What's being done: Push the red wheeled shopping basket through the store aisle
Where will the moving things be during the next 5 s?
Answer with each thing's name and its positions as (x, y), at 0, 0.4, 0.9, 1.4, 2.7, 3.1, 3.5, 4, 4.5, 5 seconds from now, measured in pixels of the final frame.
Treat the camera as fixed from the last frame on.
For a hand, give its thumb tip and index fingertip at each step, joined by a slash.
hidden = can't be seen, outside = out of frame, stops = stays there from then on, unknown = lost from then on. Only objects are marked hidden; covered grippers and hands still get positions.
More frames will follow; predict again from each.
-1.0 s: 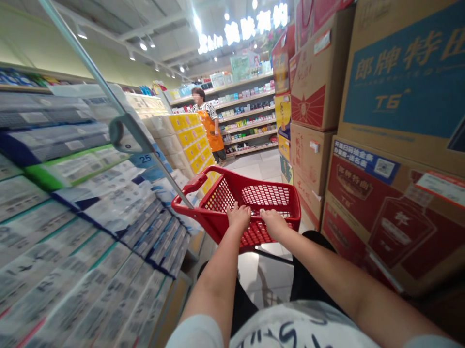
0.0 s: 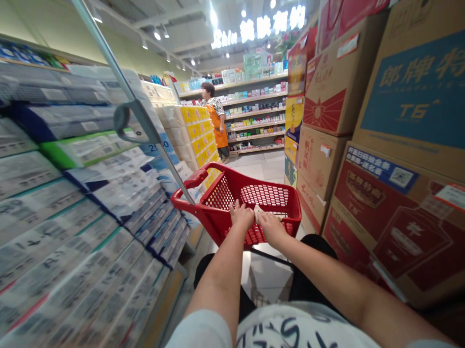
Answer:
crumpled white wipe: (257, 212) (257, 210) (269, 223) (268, 231) (267, 211) (265, 215) (261, 207) (260, 214) stops
right hand: (268, 225)/(259, 213) (267, 225)/(258, 213) (271, 235)/(258, 231) (269, 236)/(262, 236) (266, 208)/(265, 213) (264, 214)/(270, 220) (263, 216)/(259, 217) (264, 224)/(256, 213) (268, 224)/(259, 214) (265, 223)/(258, 217)

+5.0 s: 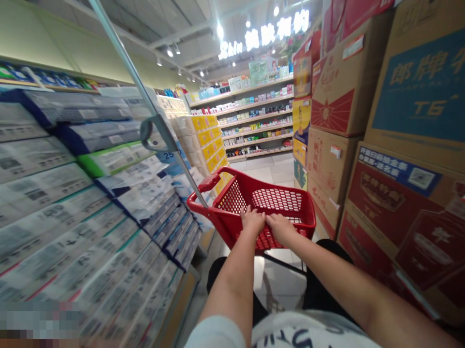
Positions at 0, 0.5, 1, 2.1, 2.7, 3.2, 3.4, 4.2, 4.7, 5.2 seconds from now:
crumpled white wipe: (268, 219) (273, 223) (275, 223) (276, 227) (277, 226) (272, 225) (279, 227) (278, 226) (278, 225) (274, 226)
right hand: (274, 226)/(266, 220) (274, 224)/(269, 217) (279, 224)/(279, 222) (275, 228)/(271, 219) (279, 227)/(276, 223) (275, 229)/(269, 221) (279, 226)/(274, 219) (278, 226)/(274, 221) (281, 228)/(278, 222) (277, 228)/(272, 223)

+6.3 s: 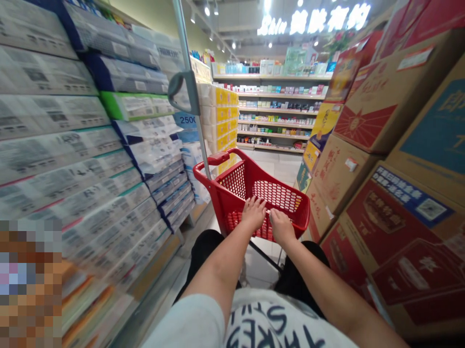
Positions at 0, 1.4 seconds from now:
right hand: (274, 219)/(270, 210) (273, 222)/(273, 221)

